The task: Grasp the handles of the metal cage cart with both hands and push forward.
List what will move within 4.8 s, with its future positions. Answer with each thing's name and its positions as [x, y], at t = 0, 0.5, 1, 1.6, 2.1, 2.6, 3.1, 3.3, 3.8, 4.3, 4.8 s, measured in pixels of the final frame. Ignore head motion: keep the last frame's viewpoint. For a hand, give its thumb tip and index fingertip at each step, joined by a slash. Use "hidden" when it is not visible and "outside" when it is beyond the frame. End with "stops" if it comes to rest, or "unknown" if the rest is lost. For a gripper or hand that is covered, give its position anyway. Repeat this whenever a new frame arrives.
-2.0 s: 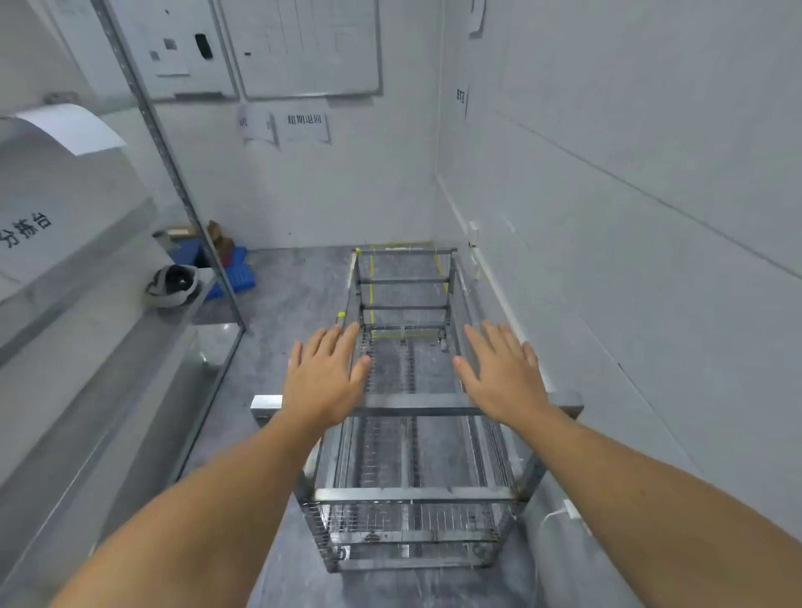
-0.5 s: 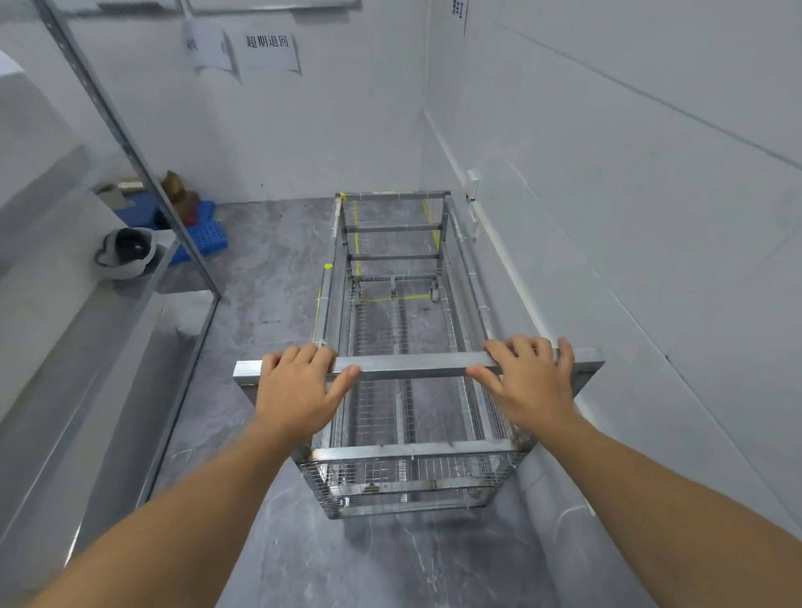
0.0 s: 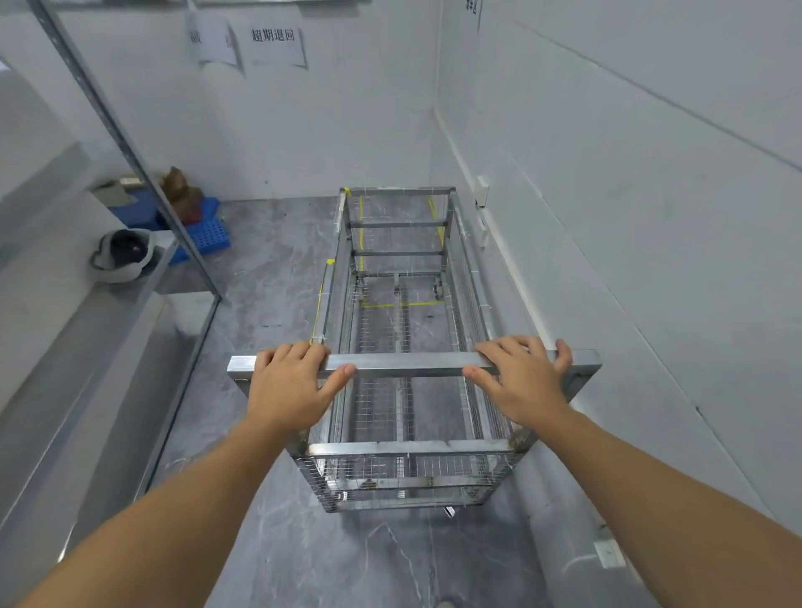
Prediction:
metal wire cage cart: [403, 340] [428, 312] [437, 287] [395, 232] [381, 198] [390, 165] [388, 138] [385, 131] [392, 116] [408, 107] [406, 102]
left hand: [348, 364]/[325, 366] [373, 334]/[349, 338] [378, 294]/[366, 304] [352, 239]/[346, 249] [342, 202]/[337, 217] [358, 170]/[348, 181] [367, 147]/[356, 160] [370, 140]/[359, 152] [377, 123]/[365, 137] [388, 116]/[376, 126] [391, 109]/[378, 121]
right hand: [468, 363]/[474, 354] [485, 330]/[485, 323] [482, 296]/[483, 285] [441, 243]/[447, 236] [421, 208]/[429, 205] [424, 176]/[430, 179] [426, 145]/[435, 154] [427, 139]/[436, 146] [429, 124]/[438, 134] [438, 116]/[445, 124] [438, 110]/[444, 115]

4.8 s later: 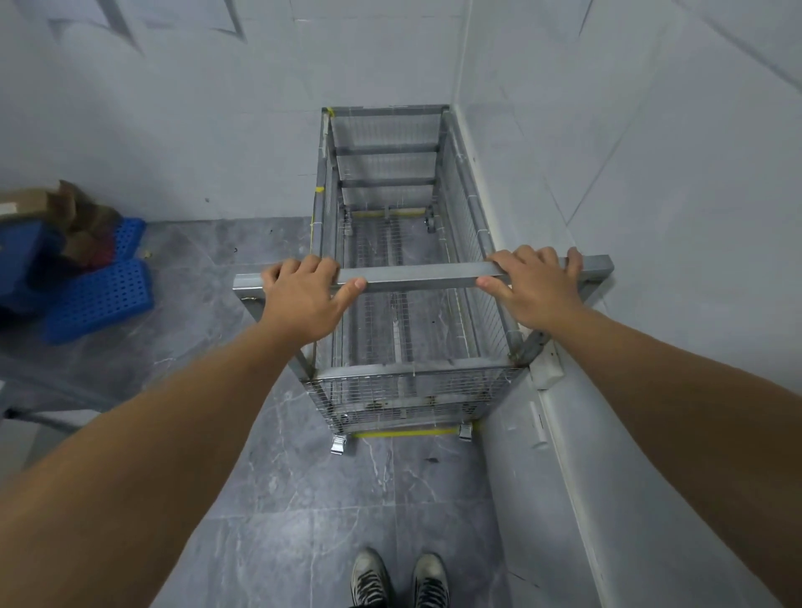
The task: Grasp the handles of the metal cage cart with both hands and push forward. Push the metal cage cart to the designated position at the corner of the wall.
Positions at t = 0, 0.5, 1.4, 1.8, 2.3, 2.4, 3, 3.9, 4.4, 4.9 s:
metal wire cage cart: [399, 259] [369, 251] [361, 239] [333, 242] [349, 240] [353, 239] [357, 239] [366, 238] stops
left hand: [360, 277]/[333, 282] [318, 267]/[298, 269] [310, 249]/[291, 256] [307, 252]/[286, 260] [312, 233]/[302, 236] [311, 233]/[302, 236] [312, 231]/[301, 245] [314, 230]/[297, 262] [313, 236]/[297, 260] [314, 236]/[293, 260]
right hand: [480, 274]/[491, 265] [438, 269]/[454, 265] [427, 254]/[445, 247] [423, 254]/[443, 246] [432, 234]/[442, 249] [432, 236]/[441, 250] [438, 233]/[445, 249] [438, 235]/[449, 245] [432, 246]/[451, 249] [430, 251]/[452, 252]

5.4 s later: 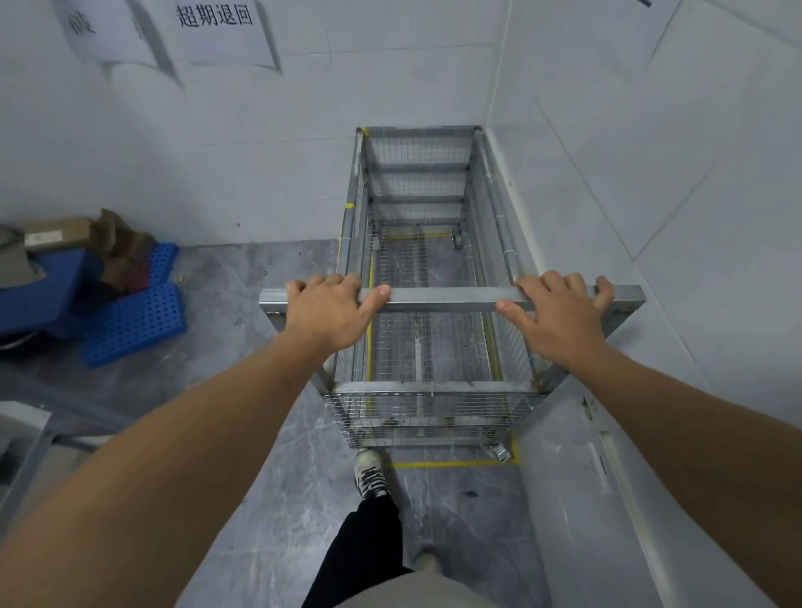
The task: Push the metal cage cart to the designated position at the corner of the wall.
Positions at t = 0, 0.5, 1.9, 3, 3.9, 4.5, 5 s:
metal wire cage cart: [422, 281] [429, 280] [456, 284] [464, 282] [466, 281] [483, 283] [466, 286]
left hand: [385, 287]/[354, 304] [389, 283]/[357, 301] [431, 280]/[402, 277] [436, 276]/[406, 290] [437, 276]/[408, 293] [432, 276]/[409, 291] [430, 287]/[417, 266]
right hand: [503, 298]/[519, 292] [505, 297]/[522, 294] [548, 300]/[554, 283] [552, 299]/[558, 285] [552, 298]/[560, 290] [551, 299]/[561, 291] [543, 304]/[554, 278]

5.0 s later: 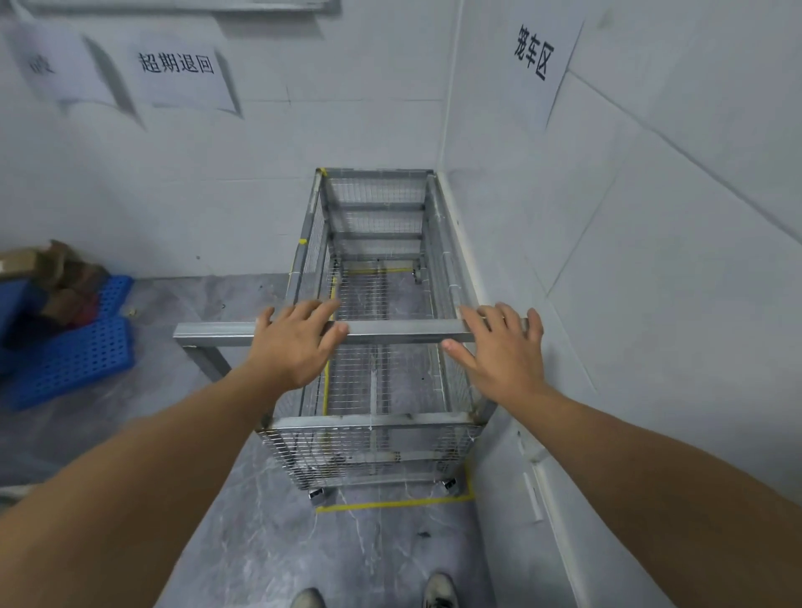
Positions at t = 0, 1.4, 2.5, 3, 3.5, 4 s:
metal wire cage cart: [378, 320] [292, 306] [355, 314] [316, 323] [285, 335] [285, 335]
left hand: [343, 321]/[337, 301] [238, 326]/[247, 325] [282, 312]/[281, 326] [291, 345]/[279, 301] [269, 366]/[261, 308] [262, 382]/[251, 317]
right hand: [449, 337]/[465, 312] [352, 327]/[382, 330] [391, 324]/[412, 323] [351, 332]/[371, 308] [313, 344]/[339, 307] [313, 356]/[338, 320]

